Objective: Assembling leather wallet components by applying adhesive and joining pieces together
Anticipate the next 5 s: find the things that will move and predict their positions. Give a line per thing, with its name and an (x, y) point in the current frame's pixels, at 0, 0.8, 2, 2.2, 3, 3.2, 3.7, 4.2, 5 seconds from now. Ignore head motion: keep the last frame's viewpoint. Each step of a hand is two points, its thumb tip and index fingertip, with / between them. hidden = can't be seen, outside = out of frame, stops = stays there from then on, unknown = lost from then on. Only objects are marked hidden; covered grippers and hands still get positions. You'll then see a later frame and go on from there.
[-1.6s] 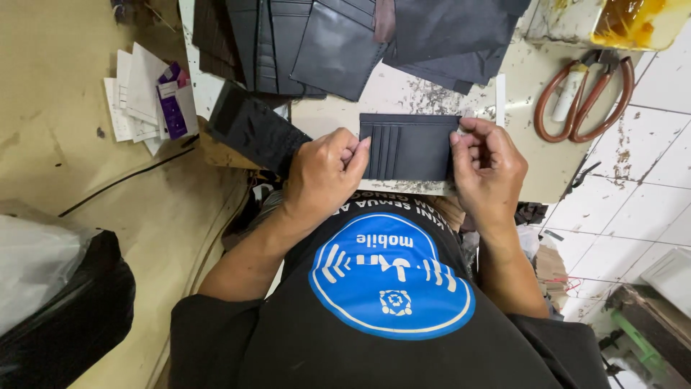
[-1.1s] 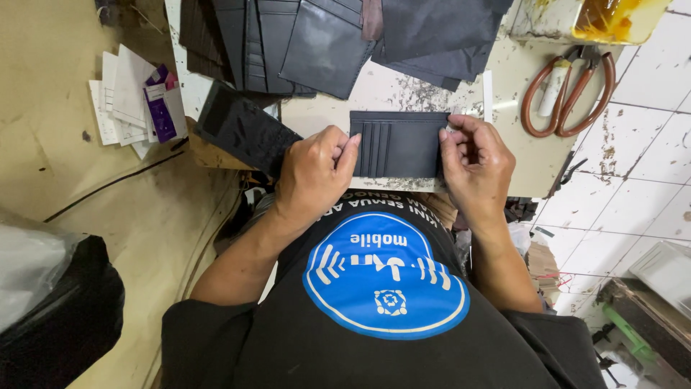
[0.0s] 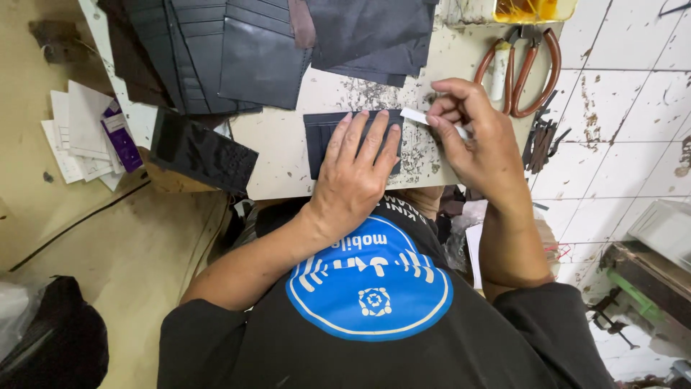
thin white strip: (430, 121) (421, 113) (417, 114) (417, 114) (339, 122) (325, 123) stops
left hand: (398, 154)/(397, 130) (405, 155)/(396, 124) (392, 147)/(395, 125) (391, 147)/(395, 125) (322, 163)/(304, 136) (320, 161)/(300, 134) stops
right hand: (432, 116)/(435, 83) (421, 109)/(419, 80) (418, 109)/(414, 82) (418, 109)/(413, 82) (337, 119)/(326, 90) (322, 120)/(307, 92) stops

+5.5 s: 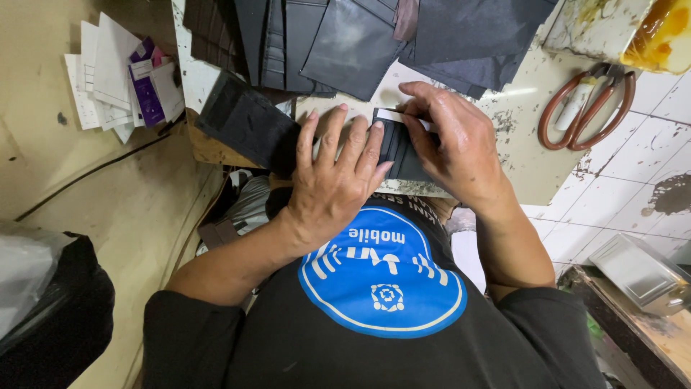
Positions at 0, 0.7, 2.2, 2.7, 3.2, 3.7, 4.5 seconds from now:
thin white strip: (405, 119) (521, 134) (515, 167) (507, 134) (506, 131) (503, 134) (408, 122)
left hand: (392, 158)/(378, 125) (413, 163)/(411, 139) (458, 175)/(437, 181) (475, 177)/(476, 145) (474, 175)/(476, 136) (461, 187)/(458, 154) (392, 159)/(381, 128)
right hand: (406, 117)/(402, 87) (522, 130)/(541, 100) (515, 167)/(527, 143) (506, 130)/(518, 101) (508, 127)/(516, 101) (506, 129)/(515, 101) (408, 118)/(407, 88)

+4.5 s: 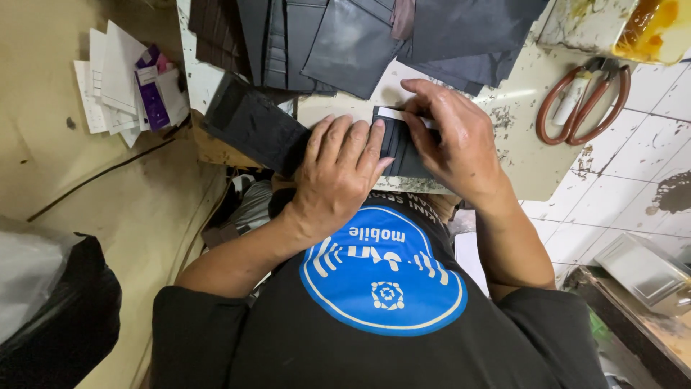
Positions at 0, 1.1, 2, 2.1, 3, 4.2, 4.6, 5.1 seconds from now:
black leather card-slot panel: (407, 149) (407, 149) (407, 149) (407, 149) (426, 143) (406, 144) stops
thin white strip: (405, 117) (421, 115) (494, 128) (494, 127) (529, 102) stops
left hand: (391, 154)/(379, 124) (392, 156)/(384, 125) (473, 164)/(479, 131) (473, 164)/(480, 132) (411, 165)/(399, 126) (361, 173)/(366, 159) (323, 197)/(315, 184) (363, 184)/(341, 144)
right hand: (405, 114)/(404, 83) (431, 113)/(431, 80) (507, 125)/(517, 98) (507, 124)/(517, 97) (452, 165)/(460, 152) (364, 71)/(406, 2) (318, 131)/(343, 55) (386, 161)/(417, 70)

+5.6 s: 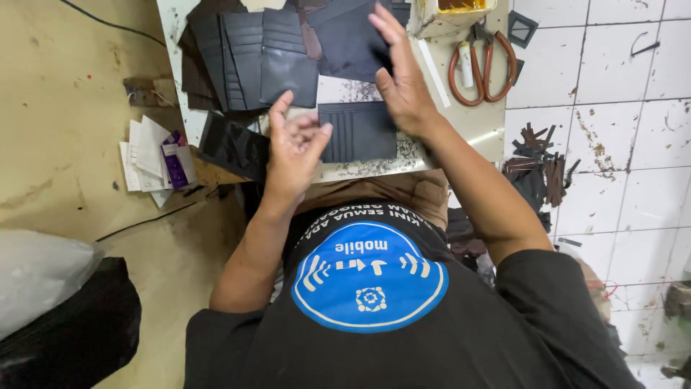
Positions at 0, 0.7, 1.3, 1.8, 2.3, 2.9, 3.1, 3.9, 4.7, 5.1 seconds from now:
black leather card-slot panel: (357, 132) (496, 150) (497, 82) (497, 82) hidden hidden hidden hidden hidden hidden
left hand: (327, 130)/(294, 98) (462, 162)/(480, 140) (445, 135)/(448, 121) (442, 137)/(446, 124) (408, 139)/(416, 121) (366, 159)/(367, 133) (374, 151)/(372, 130) (366, 155)/(384, 103) outside (382, 167)/(386, 141)
right hand: (377, 77)/(367, 20) (540, 153)/(531, 142) (494, 107)/(498, 92) (541, 110)/(535, 106) (413, 137)/(411, 125) (336, 163)/(317, 158) (333, 156)/(314, 144) (373, 118)/(346, 84) (358, 70)/(355, 57) (406, 61)/(404, 50)

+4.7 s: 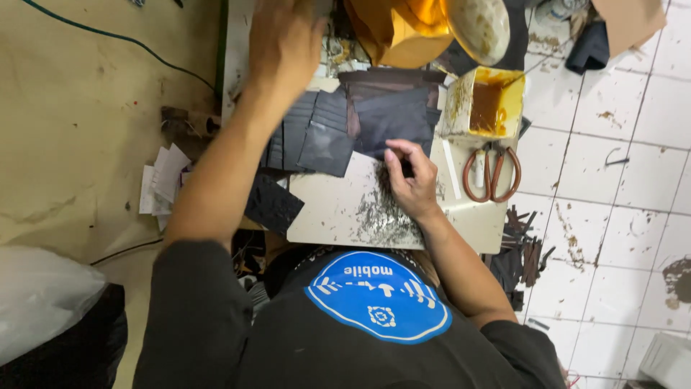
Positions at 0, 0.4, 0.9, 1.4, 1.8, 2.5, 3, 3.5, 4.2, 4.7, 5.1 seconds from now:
black card-slot panel with fabric lining: (270, 203) (270, 203) (270, 203) (270, 203) (264, 196) (258, 191) (259, 212) (381, 259) (388, 218) (384, 208) (382, 206)
black backing piece with leather top band: hidden (373, 198) (388, 209) (382, 213) (373, 206) (383, 200) (385, 198) (381, 195) stops
left hand: (321, 21)/(314, 12) (392, 241)/(401, 219) (384, 195)/(395, 189) (332, 196)/(343, 178) (255, 224)/(267, 208) (256, 219)/(265, 207) (265, 230)/(271, 220) (371, 246)/(386, 237) (350, 217)/(350, 217) (350, 200)/(346, 209) (348, 198)/(345, 207)
right hand: (389, 154)/(388, 143) (432, 157)/(431, 147) (436, 190)/(441, 181) (433, 194)/(437, 184) (378, 200)/(378, 191) (373, 209)/(375, 199) (383, 215)/(384, 204) (407, 245)/(418, 242) (423, 207)/(438, 205) (419, 196)/(433, 194) (417, 196)/(429, 195)

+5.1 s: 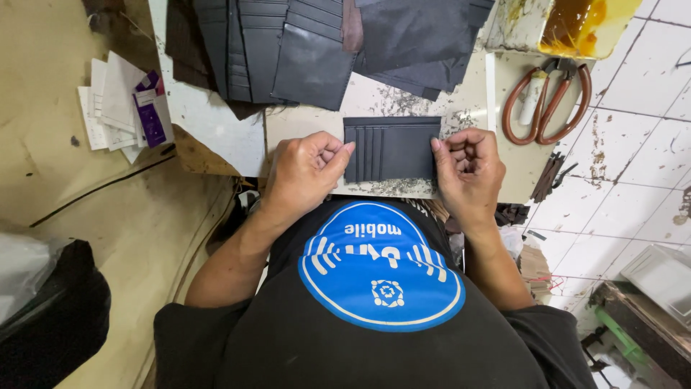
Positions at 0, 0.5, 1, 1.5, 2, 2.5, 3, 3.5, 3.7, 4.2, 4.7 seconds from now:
thin white strip: (490, 92) (490, 92) (490, 92) (490, 92) (490, 92) (490, 92) (490, 92) (490, 92) (487, 91) (474, 131) (463, 129)
left hand: (347, 149)/(343, 159) (347, 144)/(345, 155) (345, 147)/(344, 155) (344, 146)/(342, 157) (347, 146)/(342, 157) (350, 144)/(343, 155) (350, 143)/(344, 155) (351, 145)/(333, 157) (388, 153)/(386, 145) (426, 152)/(429, 136) (430, 173)/(427, 138)
right hand: (439, 140)/(456, 141) (437, 139)/(448, 128) (434, 140)/(440, 122) (432, 141)/(439, 123) (433, 141)/(440, 124) (432, 140)/(440, 122) (433, 140)/(441, 123) (481, 110)/(506, 93) (490, 101)/(500, 84) (480, 130)/(485, 104) (463, 127)/(471, 100)

